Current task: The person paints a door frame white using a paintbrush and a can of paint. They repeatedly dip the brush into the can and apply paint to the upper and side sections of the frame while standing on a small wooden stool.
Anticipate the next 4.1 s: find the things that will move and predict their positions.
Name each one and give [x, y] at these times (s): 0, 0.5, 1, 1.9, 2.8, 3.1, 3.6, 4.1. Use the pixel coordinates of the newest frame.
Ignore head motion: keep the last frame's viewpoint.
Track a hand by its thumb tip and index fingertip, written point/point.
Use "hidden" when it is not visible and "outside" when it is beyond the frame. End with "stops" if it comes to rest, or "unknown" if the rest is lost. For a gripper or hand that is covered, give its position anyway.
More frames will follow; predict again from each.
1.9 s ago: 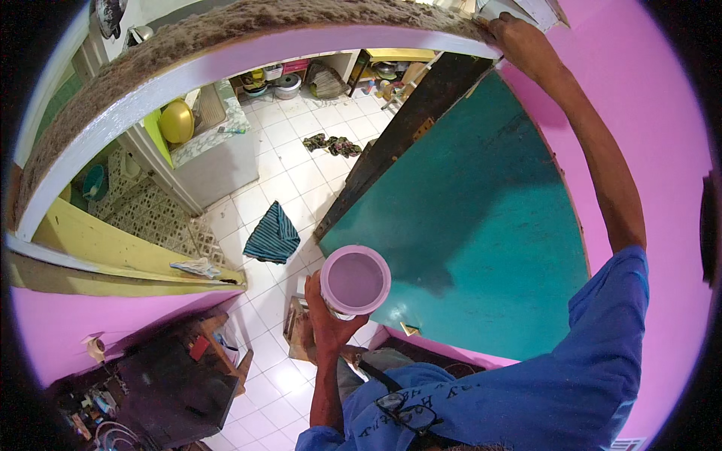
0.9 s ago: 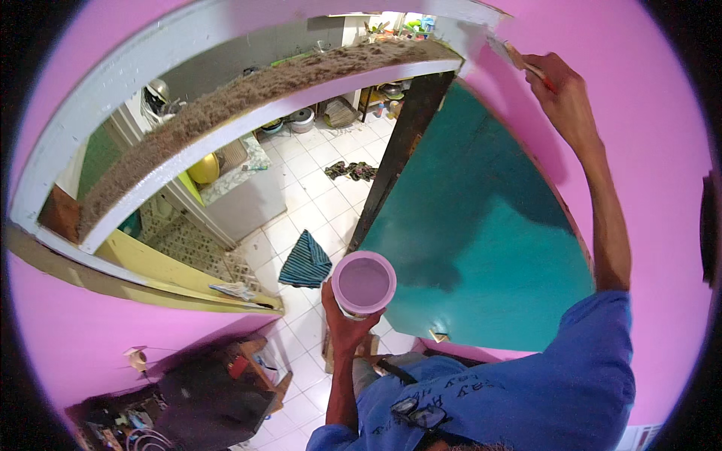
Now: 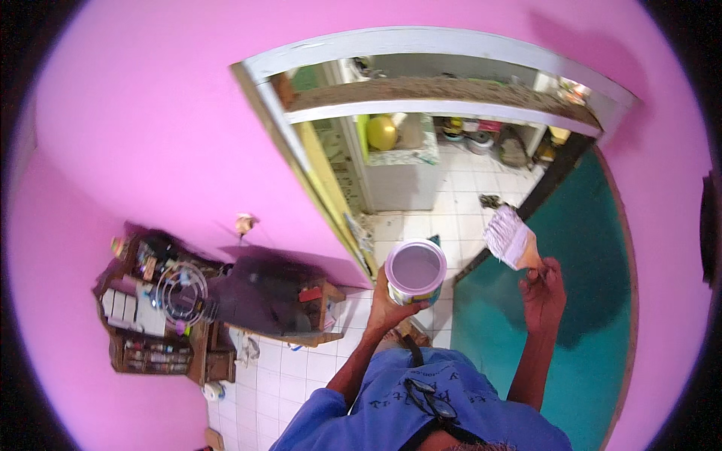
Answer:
open yellow paint can: [415, 271] [331, 304] [309, 311] [308, 284] [304, 300] stops
wooden paintbrush with red tip: [522, 248] [377, 179] [338, 216] [309, 272] [304, 291] stops
left hand: [429, 304]/[397, 259] [353, 331]/[314, 304] [337, 330]/[295, 314] [341, 296]/[288, 284] [331, 314]/[289, 303] stops
right hand: [553, 273]/[546, 258] [409, 191]/[392, 169] [381, 215]/[359, 207] [349, 261]/[343, 247] [307, 100]/[301, 103] [300, 106]/[301, 99] [324, 90]/[324, 92] [318, 98]/[300, 103]

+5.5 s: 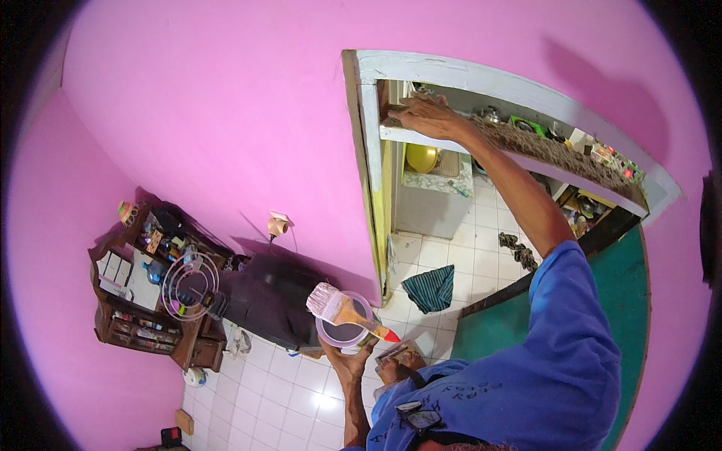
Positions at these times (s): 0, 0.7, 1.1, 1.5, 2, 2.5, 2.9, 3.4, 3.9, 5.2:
open yellow paint can: [344, 321] [347, 321] [347, 321] [344, 321] [341, 321] [341, 320] [342, 321] [365, 300] [368, 302] [307, 370]
wooden paintbrush with red tip: [347, 312] [350, 311] [348, 312] [346, 312] [343, 313] [343, 312] [344, 308] [371, 287] [390, 286] [404, 98]
left hand: [374, 342]/[326, 321] [378, 340]/[329, 320] [378, 340]/[328, 322] [375, 339]/[324, 320] [372, 340]/[321, 320] [372, 341]/[321, 319] [376, 338]/[318, 316] [389, 320]/[342, 293] [394, 325]/[346, 295] [331, 385]/[287, 374]
right hand: [401, 115]/[394, 113] [416, 113]/[410, 103] [427, 113]/[423, 103] [410, 111]/[406, 106] [398, 113]/[388, 118] [388, 118]/[378, 87] [410, 138]/[395, 123] [401, 341]/[404, 279] [435, 294]/[418, 288] [421, 97]/[403, 96]

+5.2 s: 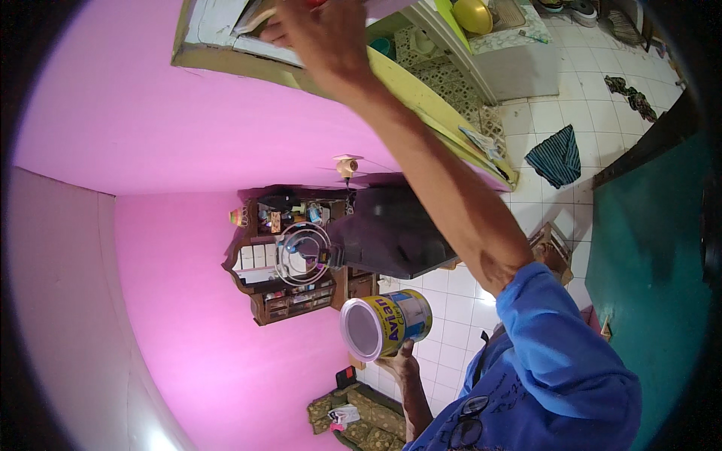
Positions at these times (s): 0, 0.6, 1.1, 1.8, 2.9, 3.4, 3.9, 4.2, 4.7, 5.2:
open yellow paint can: [386, 324] [388, 322] [392, 315] [395, 307] [401, 297] [400, 298] [403, 290] stops
wooden paintbrush with red tip: [266, 15] [251, 25] [260, 23] [281, 7] [278, 20] [285, 49] [266, 37] [269, 36] [275, 53] [278, 4]
left hand: [407, 338]/[369, 329] [406, 336]/[374, 328] [413, 332]/[380, 313] [419, 323]/[380, 305] [425, 318]/[388, 294] [423, 317]/[389, 296] [425, 312]/[390, 289] stops
right hand: outside/[274, 9] outside outside/[271, 13] outside/[287, 2] [287, 31]/[287, 18] [295, 57]/[280, 36] [286, 54]/[259, 32] [278, 56]/[247, 32] [296, 75]/[271, 49] [287, 16]/outside

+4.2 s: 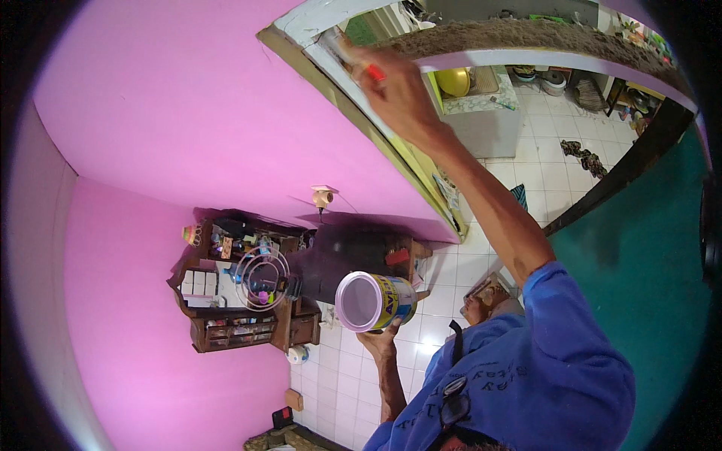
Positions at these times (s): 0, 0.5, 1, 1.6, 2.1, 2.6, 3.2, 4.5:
open yellow paint can: [376, 301] [374, 303] [376, 299] [374, 301] [375, 296] [377, 287] [396, 282] [395, 270]
wooden paintbrush with red tip: [353, 55] [353, 69] [355, 35] [360, 41] [352, 67] [340, 57] [361, 303] [421, 236]
left hand: [401, 320]/[365, 302] [399, 316]/[365, 301] [399, 316]/[365, 299] [400, 318]/[364, 301] [400, 314]/[365, 294] [404, 309]/[366, 288] [415, 306]/[367, 278] [425, 295]/[367, 272]
right hand: [352, 71]/[341, 45] [361, 89]/[351, 65] [358, 47]/[354, 26] [361, 53]/[356, 38] [366, 78]/[355, 60] [354, 72]/[344, 54] [380, 306]/[367, 294] [448, 202]/[438, 212]

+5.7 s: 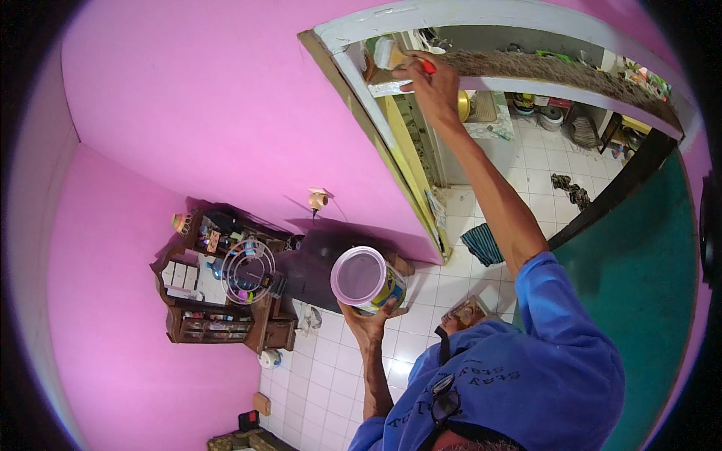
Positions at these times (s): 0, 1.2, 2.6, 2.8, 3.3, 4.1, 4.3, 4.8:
wooden paintbrush with red tip: [399, 59] [388, 74] [403, 65] [380, 83] [393, 112] [383, 123] [384, 118] [438, 116]
right hand: [404, 61]/[399, 55] [400, 67]/[395, 66] [412, 71]/[406, 62] [394, 83]/[388, 75] [408, 136]/[400, 117] [404, 157]/[385, 136] [409, 148]/[387, 129] [459, 157]/[438, 127]

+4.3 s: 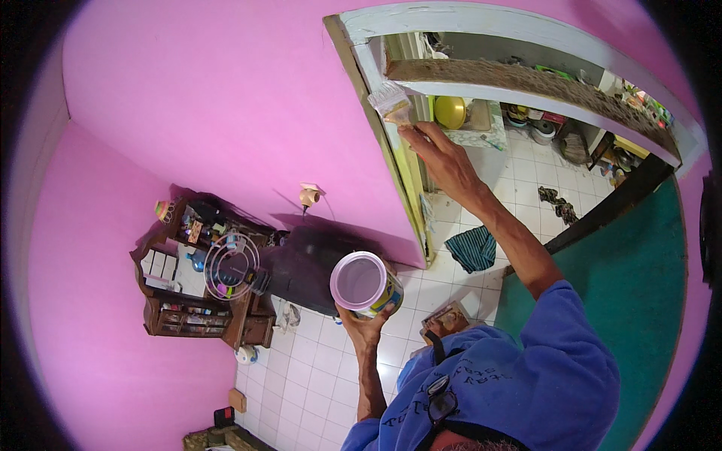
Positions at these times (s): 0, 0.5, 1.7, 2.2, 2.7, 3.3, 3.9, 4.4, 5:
wooden paintbrush with red tip: [400, 117] [455, 122] [451, 122] [461, 124] [570, 155] [591, 167] [598, 159] [564, 149] [447, 124]
right hand: [422, 151]/[403, 130] [471, 166]/[457, 133] [461, 170]/[452, 141] [472, 155]/[469, 131] [552, 180]/[565, 158] [601, 197]/[599, 180] [603, 194]/[600, 177] [549, 174]/[560, 152] [446, 149]/[446, 126]

